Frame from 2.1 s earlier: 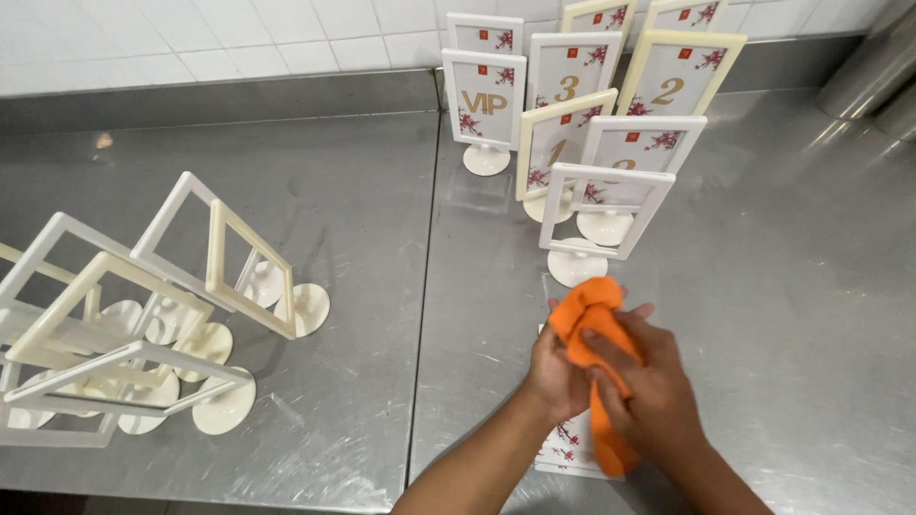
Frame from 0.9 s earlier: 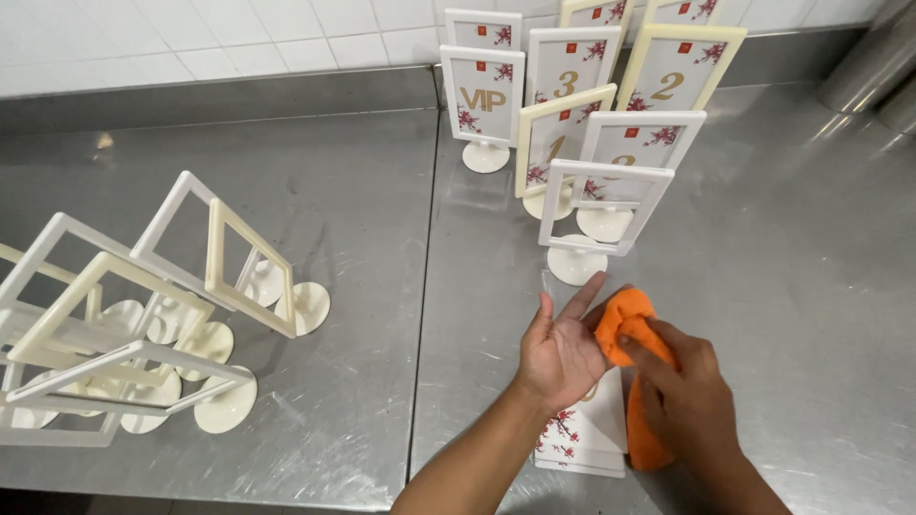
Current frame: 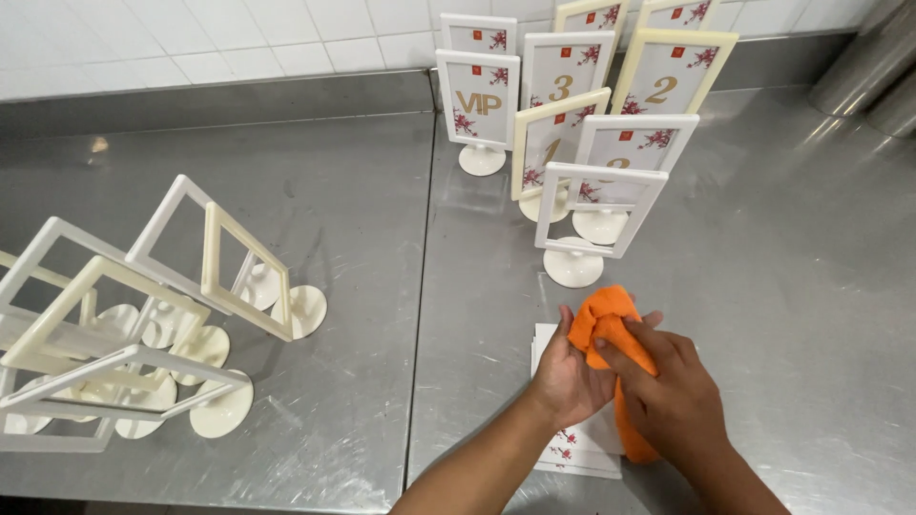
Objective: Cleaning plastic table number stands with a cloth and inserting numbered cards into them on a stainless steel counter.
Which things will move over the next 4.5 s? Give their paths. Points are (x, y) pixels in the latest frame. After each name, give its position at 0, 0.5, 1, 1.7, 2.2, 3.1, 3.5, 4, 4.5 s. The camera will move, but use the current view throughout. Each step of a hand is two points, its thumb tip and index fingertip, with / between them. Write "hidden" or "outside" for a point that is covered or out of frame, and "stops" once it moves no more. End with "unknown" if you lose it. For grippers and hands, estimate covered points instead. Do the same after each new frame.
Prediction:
orange cloth: (620, 351) (723, 362) (752, 371) (752, 371) (717, 345) (584, 341) (619, 343) (607, 360) (598, 371)
clear plastic sheet: (613, 351) (603, 334) (596, 343) (585, 337) (596, 320) (597, 326) (595, 320) (592, 317) (602, 322)
left hand: (558, 303)/(636, 305) (549, 294)/(610, 286) (575, 306)/(599, 294) (535, 298)/(623, 304) (538, 295)/(613, 286) (536, 296)/(619, 290) (535, 294)/(612, 285) (537, 297)/(608, 282) (542, 300)/(619, 291)
right hand: (633, 369)/(611, 341) (716, 338)/(713, 307) (633, 376)/(649, 362) (600, 402)/(609, 350) (721, 324)/(729, 289) (601, 365)/(580, 340) (623, 367)/(598, 337) (618, 392)/(595, 363) (611, 393)/(589, 360)

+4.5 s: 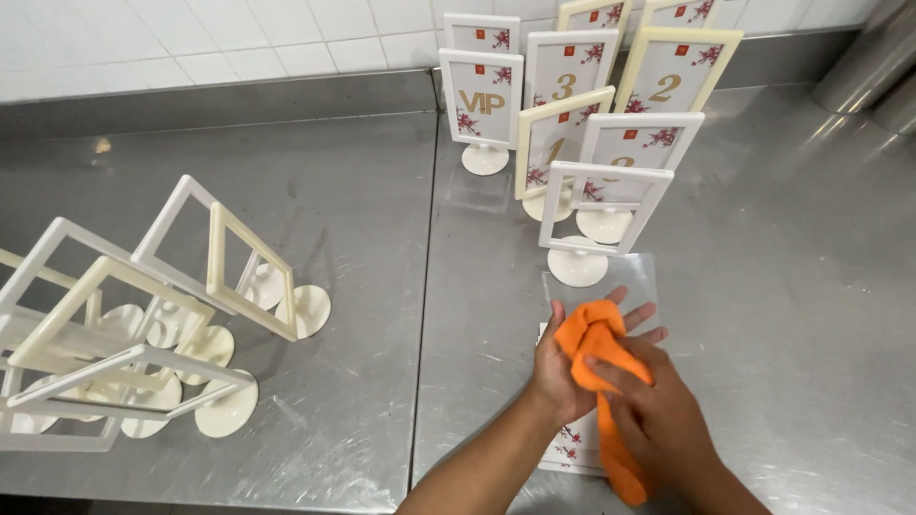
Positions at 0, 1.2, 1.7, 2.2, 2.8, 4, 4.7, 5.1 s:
orange cloth: (604, 369) (638, 339) (644, 331) (636, 346) (651, 355) (724, 351) (734, 355) (734, 355)
clear plastic sheet: (608, 320) (624, 331) (622, 335) (614, 329) (606, 322) (620, 333) (614, 342) (625, 330)
left hand: (547, 298)/(625, 289) (568, 305)/(642, 300) (568, 305)/(644, 303) (561, 299)/(638, 298) (553, 296)/(622, 293) (559, 296)/(625, 289) (608, 324)/(626, 307) (573, 305)/(575, 307)
right hand: (616, 392)/(595, 358) (640, 345)/(623, 316) (648, 332)/(636, 299) (644, 355)/(625, 323) (649, 360)/(637, 326) (728, 331)/(737, 296) (647, 359)/(645, 346) (679, 347)/(666, 343)

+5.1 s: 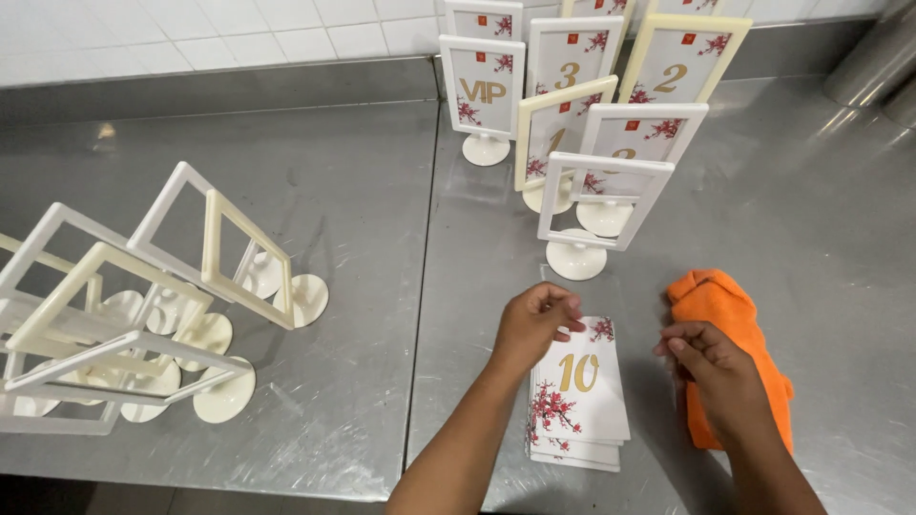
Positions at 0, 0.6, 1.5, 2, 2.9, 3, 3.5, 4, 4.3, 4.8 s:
clear plastic sheet: (623, 326) (641, 327) (649, 266) (643, 267) (589, 261) (584, 260) (578, 263) (580, 264) (585, 261) (601, 228)
white plastic frame stand: (601, 203) (597, 205) (567, 264) (567, 265) (568, 263) (568, 263) (567, 264) (574, 265) (580, 263) (601, 228)
left hand: (570, 301)/(572, 302) (549, 232)/(546, 222) (496, 262)/(499, 252) (497, 262)/(500, 253) (498, 263)/(502, 254) (500, 264)/(503, 255) (502, 266)/(504, 261) (512, 273)/(512, 269) (528, 272)/(526, 273) (554, 244)/(552, 244)
right hand: (676, 343)/(663, 340) (693, 346)/(687, 334) (715, 247)/(722, 242) (712, 244)/(720, 240) (671, 263)/(663, 250) (672, 259)/(694, 227) (671, 260)/(735, 210) (672, 255)/(697, 229) (677, 245)/(687, 220) (620, 250)/(617, 244)

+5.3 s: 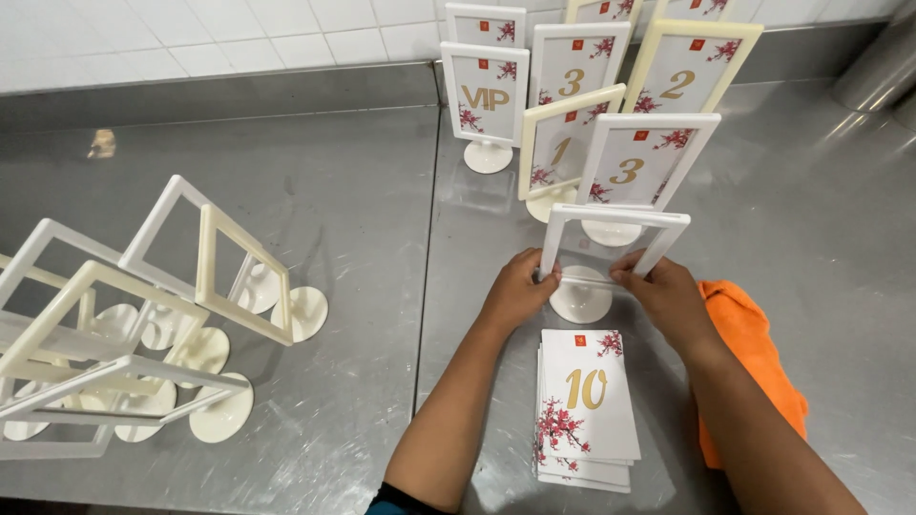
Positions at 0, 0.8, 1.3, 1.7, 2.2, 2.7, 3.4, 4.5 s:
orange cloth: (750, 365) (750, 365) (750, 365) (750, 365) (750, 365) (729, 362) (631, 340) (614, 356)
clear plastic sheet: (608, 248) (583, 199) stops
white plastic frame stand: (608, 248) (583, 199) stops
number 10 card: (587, 392) (587, 392) (587, 397) (599, 371) (612, 343) (596, 329) (602, 337) (610, 337)
left hand: (558, 276)/(556, 268) (554, 270)/(520, 227) (568, 359)/(557, 341) (574, 323)/(561, 318) (558, 289)/(622, 292) (534, 283)/(617, 278) (547, 297)/(609, 287) (550, 299)/(628, 294)
right hand: (618, 274)/(615, 270) (602, 273)/(623, 228) (604, 358)/(615, 338) (618, 325)/(623, 323) (644, 296)/(650, 293) (737, 345)/(729, 306) (631, 338)/(636, 285) (616, 381)/(609, 336)

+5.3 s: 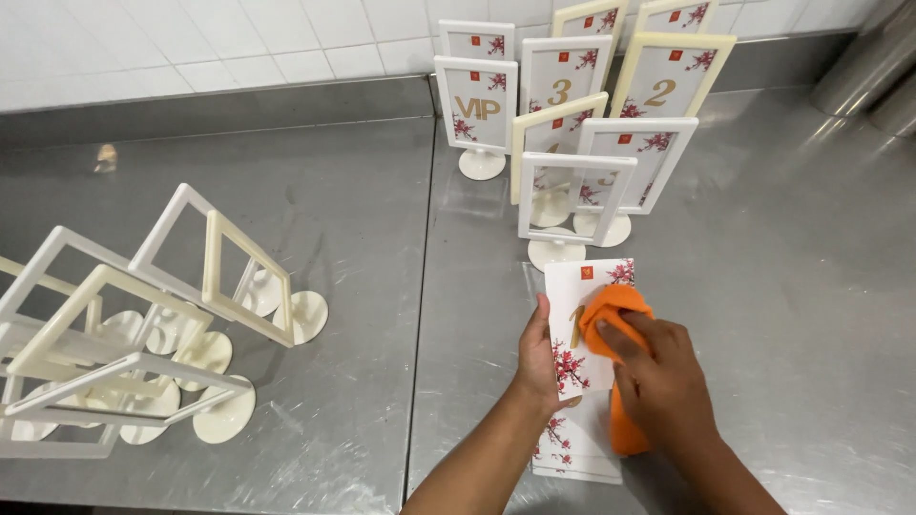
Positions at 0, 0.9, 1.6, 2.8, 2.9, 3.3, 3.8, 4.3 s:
orange cloth: (621, 351) (622, 369) (598, 347) (697, 354) (726, 355) (755, 368) (755, 368) (746, 364)
number 10 card: (593, 326) (564, 314) (606, 339) (575, 317) (572, 315) (585, 318) (584, 332) (580, 321)
left hand: (540, 292)/(612, 288) (513, 290)/(585, 273) (539, 306)/(610, 296) (524, 287)/(586, 271) (523, 286)/(585, 270) (545, 295)/(583, 286) (574, 307)/(597, 278) (537, 293)/(602, 282)
right hand: (622, 363)/(607, 324) (623, 379)/(603, 337) (600, 372)/(586, 331) (688, 346)/(682, 310) (715, 342)/(713, 308) (665, 352)/(680, 316) (608, 403)/(611, 389) (682, 346)/(689, 307)

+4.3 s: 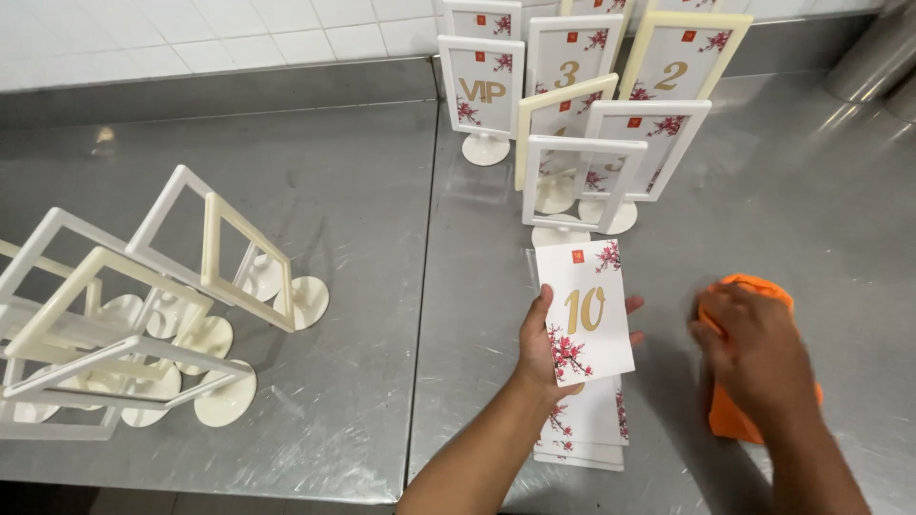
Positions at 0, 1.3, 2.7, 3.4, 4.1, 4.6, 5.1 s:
orange cloth: (754, 355) (620, 319) (616, 348) (634, 352) (601, 351) (624, 322) (625, 335)
number 10 card: (584, 310) (600, 322) (596, 313) (584, 311) (603, 317) (613, 325) (605, 317)
left hand: (542, 282)/(607, 271) (543, 287)/(612, 280) (538, 284)/(620, 274) (529, 284)/(603, 271) (542, 287)/(626, 280) (555, 292)/(625, 288) (564, 292)/(616, 292)
right hand: (687, 336)/(695, 297) (614, 327)/(608, 296) (615, 361)/(605, 334) (631, 365)/(623, 333) (610, 367)/(594, 339) (622, 333)/(613, 303) (623, 346)/(612, 317)

